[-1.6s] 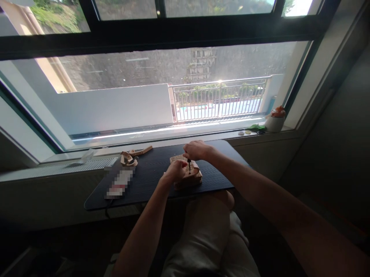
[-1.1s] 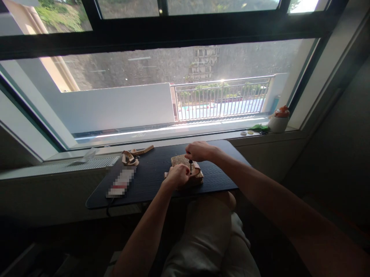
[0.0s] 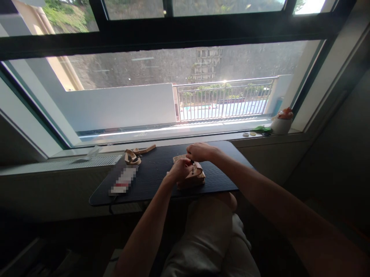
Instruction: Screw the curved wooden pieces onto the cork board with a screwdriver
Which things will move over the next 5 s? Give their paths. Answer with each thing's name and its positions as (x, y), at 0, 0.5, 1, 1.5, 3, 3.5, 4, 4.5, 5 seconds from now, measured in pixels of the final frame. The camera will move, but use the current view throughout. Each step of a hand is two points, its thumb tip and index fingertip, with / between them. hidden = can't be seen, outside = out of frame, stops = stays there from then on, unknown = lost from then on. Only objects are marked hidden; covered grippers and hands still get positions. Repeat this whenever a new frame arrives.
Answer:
left hand: (193, 166)/(192, 170) (195, 169)/(194, 175) (196, 172)/(195, 175) (198, 171)/(195, 174) (198, 171)/(195, 174) (199, 171)/(195, 174) (200, 171)/(196, 174) (199, 171)/(196, 174) (196, 172)/(195, 174)
right hand: (187, 157)/(190, 157) (191, 157)/(189, 158) (190, 157)/(191, 155) (190, 157)/(191, 156) (190, 153)/(190, 153) (190, 151)/(191, 151) (194, 151)/(192, 151) (193, 155)/(190, 153) (190, 155)/(190, 154)

